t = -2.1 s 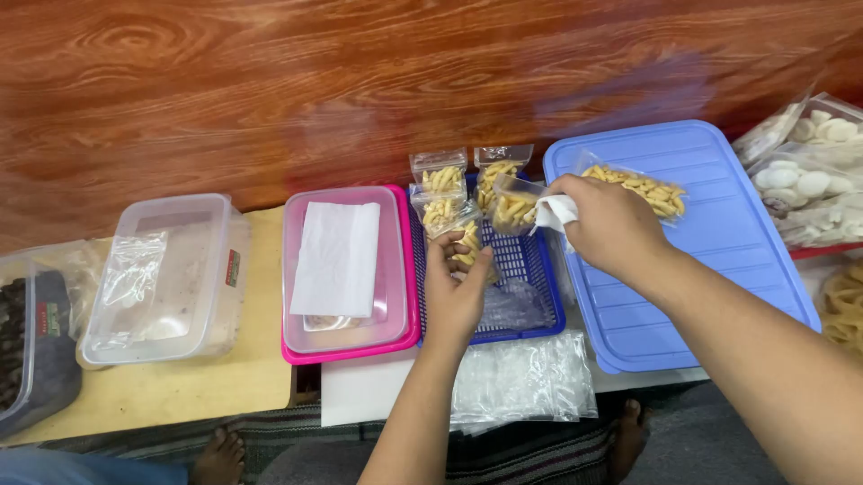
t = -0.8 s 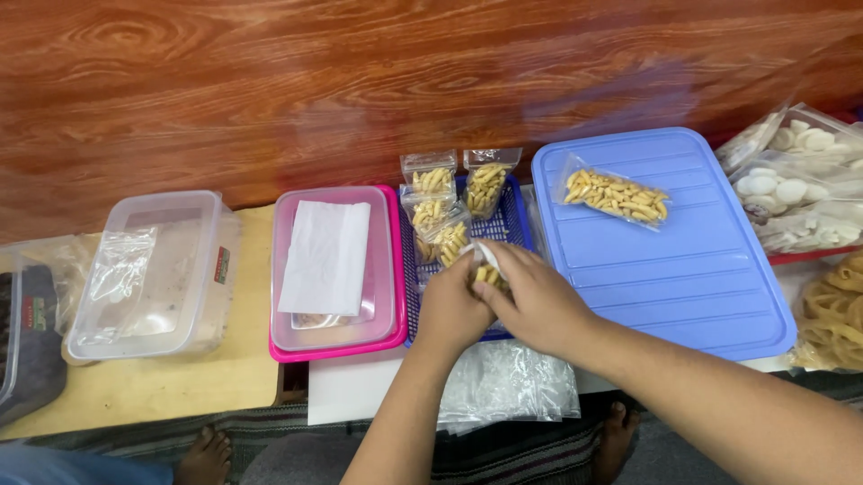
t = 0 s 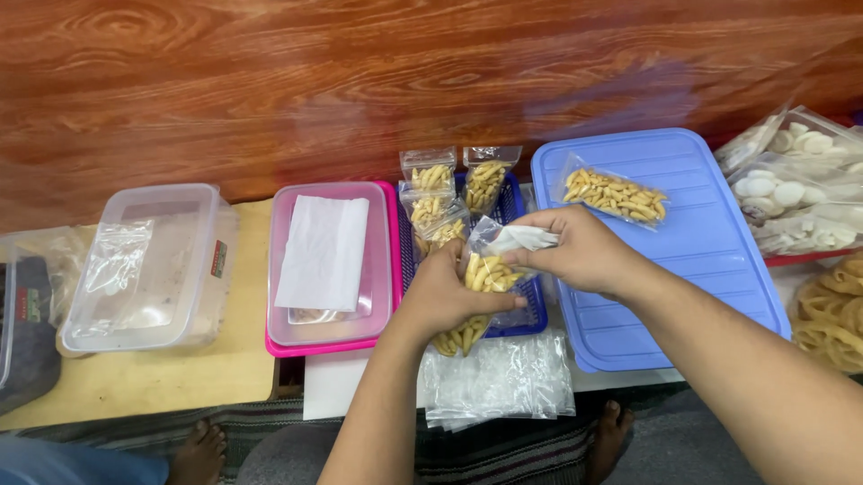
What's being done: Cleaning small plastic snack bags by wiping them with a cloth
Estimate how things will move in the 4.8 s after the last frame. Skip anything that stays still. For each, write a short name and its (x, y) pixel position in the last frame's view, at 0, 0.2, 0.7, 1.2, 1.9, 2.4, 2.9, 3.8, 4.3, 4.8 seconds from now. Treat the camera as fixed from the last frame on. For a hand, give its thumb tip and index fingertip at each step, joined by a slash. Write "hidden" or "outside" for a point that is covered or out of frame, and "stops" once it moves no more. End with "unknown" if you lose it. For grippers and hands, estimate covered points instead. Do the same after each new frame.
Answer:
clear zip bag of yellow snack sticks: (477, 292) (485, 297) (489, 302) (481, 299) (444, 256) (459, 274) (490, 279) (491, 271) stops
crumpled white wiping cloth: (520, 240) (508, 248) (543, 223) (537, 225) (459, 303) (469, 288) (505, 234) (529, 243) (524, 259) (518, 244)
left hand: (520, 308)/(483, 276) (535, 325)/(496, 279) (504, 262)/(507, 269) (471, 237)/(514, 263) (415, 213)/(451, 220) (440, 238)/(486, 229) (473, 230)/(508, 232) (521, 296)/(461, 207) (509, 288)/(475, 211) (509, 283)/(477, 210)
right hand: (505, 262)/(498, 235) (501, 279)/(481, 239) (522, 214)/(528, 205) (527, 188)/(521, 209) (442, 326)/(436, 265) (450, 332)/(449, 247) (496, 248)/(491, 201) (499, 254)/(495, 252) (494, 242)/(486, 250) (492, 246)/(488, 255)

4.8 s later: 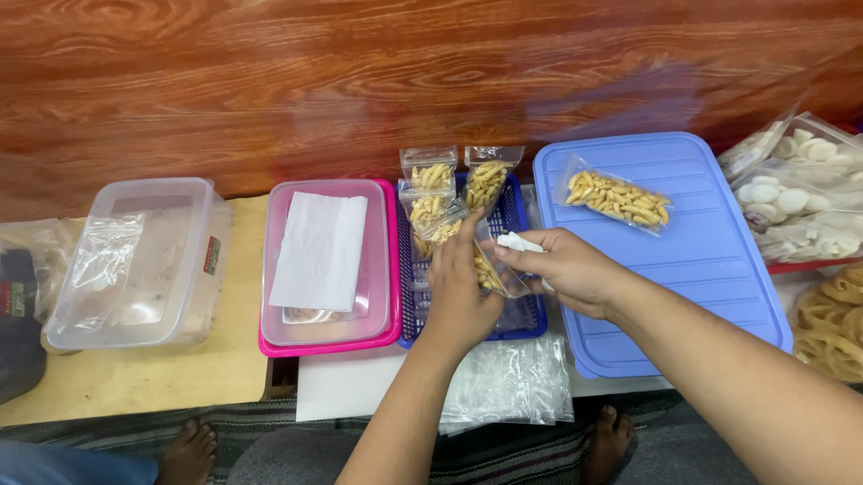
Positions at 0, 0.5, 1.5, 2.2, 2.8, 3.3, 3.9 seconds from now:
clear zip bag of yellow snack sticks: (488, 271) (494, 274) (491, 272) (496, 275) (504, 283) (500, 285) (494, 277)
left hand: (510, 285)/(480, 210) (514, 292)/(488, 213) (516, 283)/(481, 210) (506, 282)/(488, 212) (494, 292)/(484, 215) (489, 299)/(485, 217) (498, 294)/(480, 208)
right hand: (494, 247)/(489, 256) (500, 241)/(493, 252) (494, 243)/(487, 248) (499, 246)/(494, 252) (494, 253)/(492, 255) (515, 267)/(502, 247) (508, 256)/(517, 244)

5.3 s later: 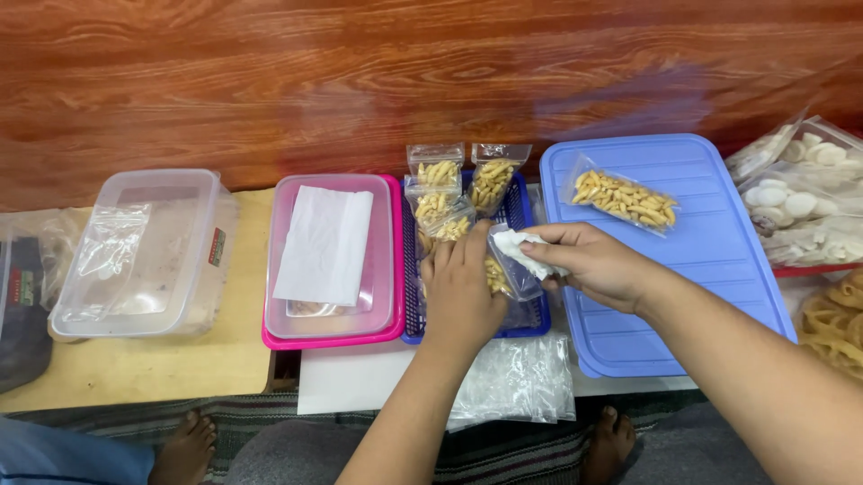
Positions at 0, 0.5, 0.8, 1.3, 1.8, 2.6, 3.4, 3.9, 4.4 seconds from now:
clear zip bag of yellow snack sticks: (495, 275) (499, 276) (491, 273) (479, 266) (485, 268) (486, 271) (477, 266) (483, 263) (498, 282)
crumpled white wiping cloth: (525, 251) (528, 247) (532, 283) (528, 277) (536, 281) (525, 255) (552, 255) (483, 236) (510, 238)
left hand: (492, 297)/(487, 223) (486, 294)/(495, 219) (482, 293)/(498, 214) (473, 285)/(482, 207) (481, 290)/(487, 210) (475, 288)/(491, 221) (481, 287)/(476, 210) (500, 283)/(465, 215) (515, 293)/(494, 219)
right hand: (520, 249)/(500, 244) (527, 243)/(506, 243) (535, 283)/(523, 295) (528, 275)/(508, 275) (530, 271)/(514, 275) (521, 247)/(504, 240) (549, 264)/(542, 259) (493, 278)/(481, 227) (495, 261)/(489, 229)

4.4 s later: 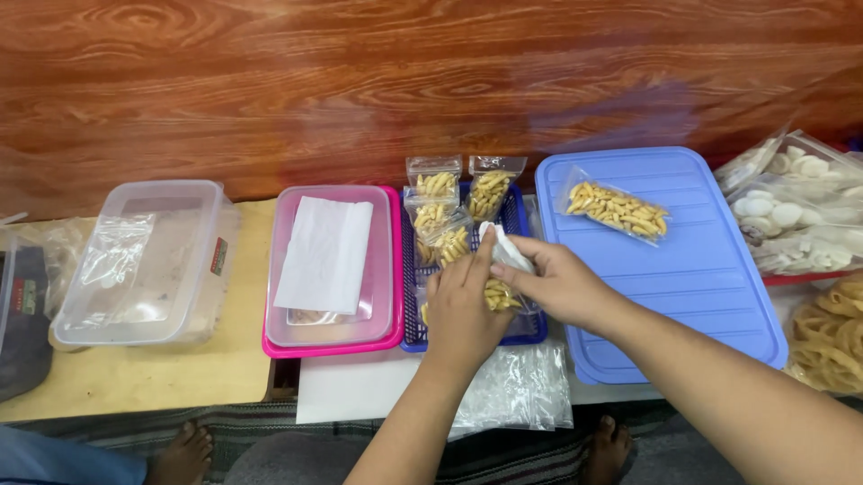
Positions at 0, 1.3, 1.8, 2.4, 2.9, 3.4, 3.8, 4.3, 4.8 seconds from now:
crumpled white wiping cloth: (504, 249) (533, 236) (535, 240) (536, 243) (534, 244) (532, 245) (531, 244) (529, 249) (541, 243)
left hand: (510, 304)/(489, 231) (541, 304)/(490, 227) (541, 297)/(490, 228) (539, 299)/(489, 229) (540, 300)/(493, 228) (537, 300)/(490, 227) (537, 297)/(489, 227) (528, 298)/(490, 240) (525, 306)/(506, 244)
right hand: (490, 272)/(484, 241) (524, 243)/(516, 226) (522, 249)/(516, 230) (523, 251)/(512, 235) (522, 253)/(510, 239) (520, 250)/(511, 241) (520, 252)/(510, 241) (514, 259)/(509, 235) (520, 256)/(523, 227)

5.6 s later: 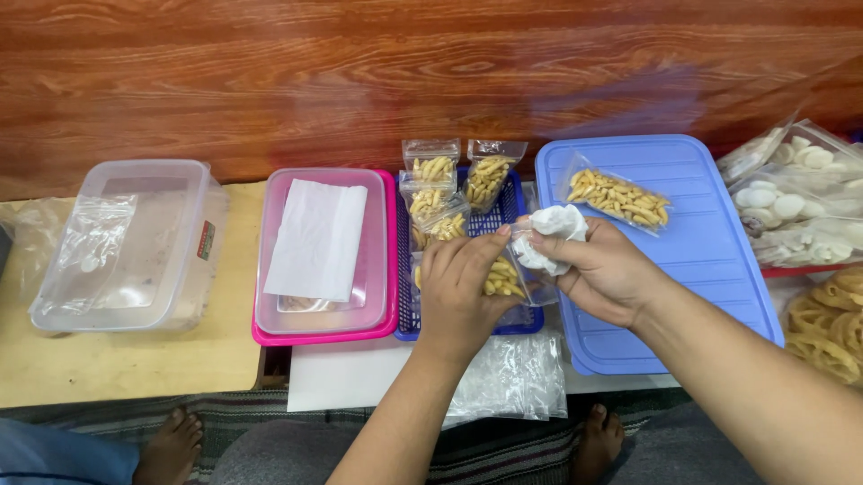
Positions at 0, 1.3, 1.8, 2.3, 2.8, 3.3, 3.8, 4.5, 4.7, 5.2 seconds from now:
crumpled white wiping cloth: (550, 236) (566, 238) (566, 237) (558, 237) (560, 235) (572, 239) (579, 253) (578, 253) (578, 253) (571, 233)
left hand: (536, 291)/(505, 231) (528, 284)/(521, 242) (525, 278)/(514, 238) (526, 278)/(509, 237) (521, 281)/(507, 241) (514, 272)/(519, 246) (516, 268)/(515, 245) (506, 274)/(512, 250) (507, 277)/(512, 251) (509, 274)/(491, 238)
right hand: (526, 235)/(522, 226) (531, 246)/(531, 216) (522, 248)/(533, 210) (516, 249)/(528, 208) (537, 253)/(542, 189) (534, 250)/(559, 187) (540, 256)/(578, 180) (536, 264)/(544, 189) (538, 265)/(540, 191) (544, 237)/(536, 188)

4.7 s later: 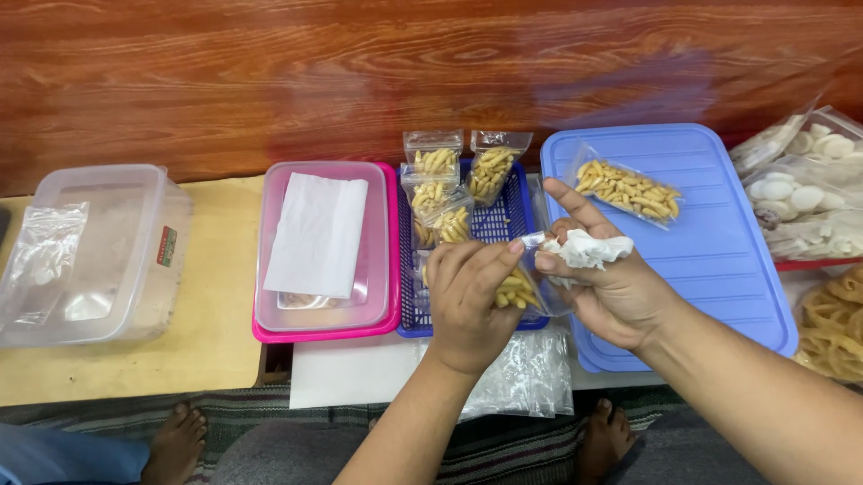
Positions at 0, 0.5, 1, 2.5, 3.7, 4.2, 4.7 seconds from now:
clear zip bag of yellow snack sticks: (507, 286) (495, 273) (486, 257) (458, 242) (483, 272) (502, 296) (456, 262)
crumpled white wiping cloth: (587, 249) (578, 228) (560, 215) (461, 290) (481, 241) (489, 238) (470, 274)
left hand: (512, 273)/(517, 247) (514, 271)/(495, 233) (518, 262)/(473, 218) (437, 219)/(460, 211) (476, 249)/(467, 219) (502, 271)/(490, 232) (449, 237)/(435, 212)
right hand: (545, 262)/(546, 184) (551, 232)/(542, 180) (543, 195)/(541, 182) (456, 343)/(443, 268) (460, 293)/(479, 213) (481, 266)/(484, 213) (444, 333)/(464, 243)

